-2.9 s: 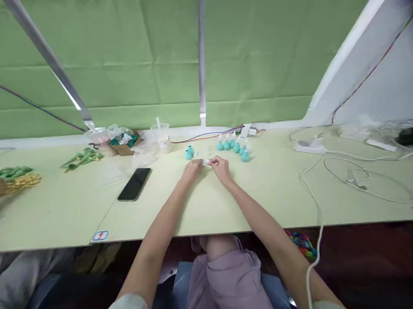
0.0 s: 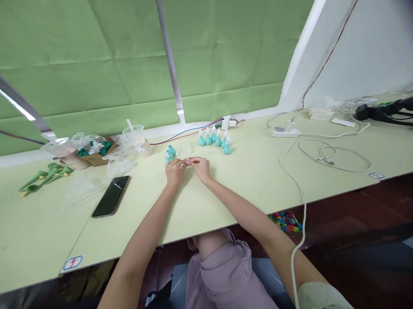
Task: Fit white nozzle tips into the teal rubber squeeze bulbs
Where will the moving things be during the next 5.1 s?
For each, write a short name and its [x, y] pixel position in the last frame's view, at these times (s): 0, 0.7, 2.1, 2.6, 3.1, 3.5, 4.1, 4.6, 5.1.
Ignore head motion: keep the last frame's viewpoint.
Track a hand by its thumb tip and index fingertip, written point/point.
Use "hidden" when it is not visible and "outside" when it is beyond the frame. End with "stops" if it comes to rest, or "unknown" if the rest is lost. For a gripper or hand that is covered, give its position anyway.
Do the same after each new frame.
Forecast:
left hand: [186, 162]/[188, 161] [187, 162]/[187, 161] [188, 161]/[186, 163] [188, 162]/[186, 163] [188, 162]/[186, 161] [185, 161]/[188, 157] [174, 156]/[173, 157] [164, 155]/[166, 153] [168, 155]/[170, 154]
right hand: [187, 161]/[186, 161] [187, 160]/[187, 159] [189, 160]/[188, 160] [189, 160]/[187, 161] [189, 159]/[189, 161] [193, 157]/[192, 157] [189, 160]/[188, 161] [184, 152]/[181, 154] [184, 153]/[181, 153]

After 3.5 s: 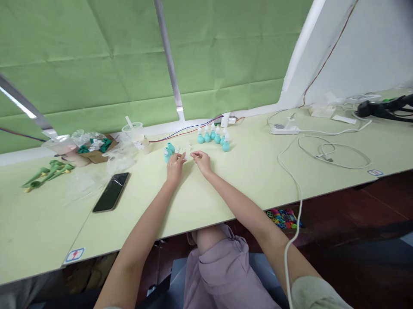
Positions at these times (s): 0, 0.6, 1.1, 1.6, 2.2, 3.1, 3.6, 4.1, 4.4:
teal rubber squeeze bulb: [167, 157] [167, 159] [168, 158] [168, 159] [169, 159] [169, 159] [168, 157] [182, 163] [183, 166]
clear plastic bulb collar: hidden hidden [167, 152] [169, 153] [169, 154] [169, 155] [168, 152] [182, 157] [184, 160]
left hand: [184, 158]/[186, 154] [172, 153]/[172, 155] [163, 152]/[165, 150] [166, 152]/[168, 151] [172, 154]/[173, 153] [166, 155]/[157, 151] [169, 158]/[165, 156] [182, 159]/[182, 154] [184, 162]/[186, 159]
right hand: [192, 154]/[191, 155] [188, 157]/[187, 158] [183, 149]/[180, 151] [183, 150]/[180, 150] [174, 156]/[172, 152] [177, 154]/[177, 153] [175, 152]/[174, 150] [185, 153]/[183, 152] [186, 155]/[184, 155]

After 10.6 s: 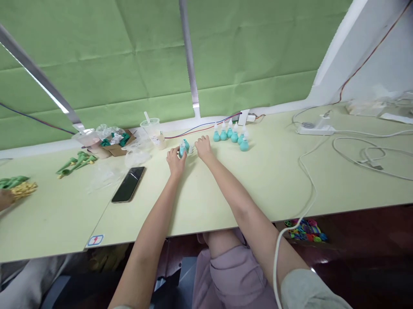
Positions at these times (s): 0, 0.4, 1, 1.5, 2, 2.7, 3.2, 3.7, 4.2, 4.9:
teal rubber squeeze bulb: [182, 151] [190, 158] [192, 156] [196, 165] [177, 154] [176, 157] [174, 156] [180, 155] stops
clear plastic bulb collar: hidden [195, 152] [197, 150] [209, 141] hidden hidden hidden hidden hidden hidden
left hand: [185, 153]/[182, 149] [194, 158]/[194, 153] [196, 155]/[197, 156] [198, 155]/[195, 165] [180, 155]/[179, 155] [174, 153]/[176, 153] [179, 154]/[174, 153] [182, 156]/[179, 151] [184, 156]/[176, 150] [178, 154]/[172, 150]
right hand: [199, 146]/[197, 147] [192, 155]/[193, 153] [195, 152]/[196, 148] [213, 142]/[207, 140] [187, 200]/[183, 179] [196, 292]/[195, 291] unknown

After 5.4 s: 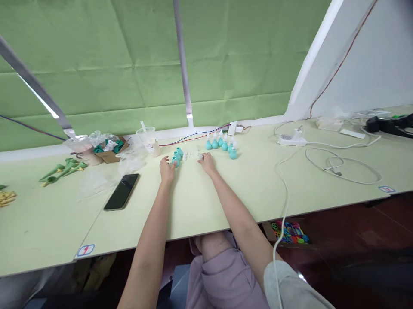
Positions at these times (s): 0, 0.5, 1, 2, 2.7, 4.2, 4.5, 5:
teal rubber squeeze bulb: [233, 154] [233, 154] [233, 154] [233, 154] [233, 154] [232, 154] [211, 155] [189, 165]
white nozzle tip: [235, 143] [235, 143] [235, 143] [235, 143] [235, 143] hidden [219, 148] [199, 163]
left hand: [175, 162]/[169, 157] [176, 162]/[169, 157] [176, 162]/[170, 157] [177, 161]/[170, 157] [178, 166]/[174, 161] [175, 160]/[166, 154] [185, 159]/[178, 151] [196, 167]/[196, 164]
right hand: [199, 161]/[200, 157] [199, 159]/[202, 156] [200, 159]/[202, 156] [203, 158]/[203, 153] [198, 162]/[200, 158] [233, 144]/[234, 137] [216, 150]/[216, 148] [197, 162]/[200, 163]

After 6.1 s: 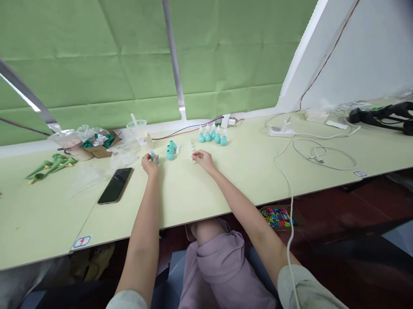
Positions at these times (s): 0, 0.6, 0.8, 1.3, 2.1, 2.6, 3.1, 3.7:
left hand: [157, 156]/[152, 155] [159, 155]/[150, 150] [167, 151]/[157, 144] [189, 159]/[190, 157] stops

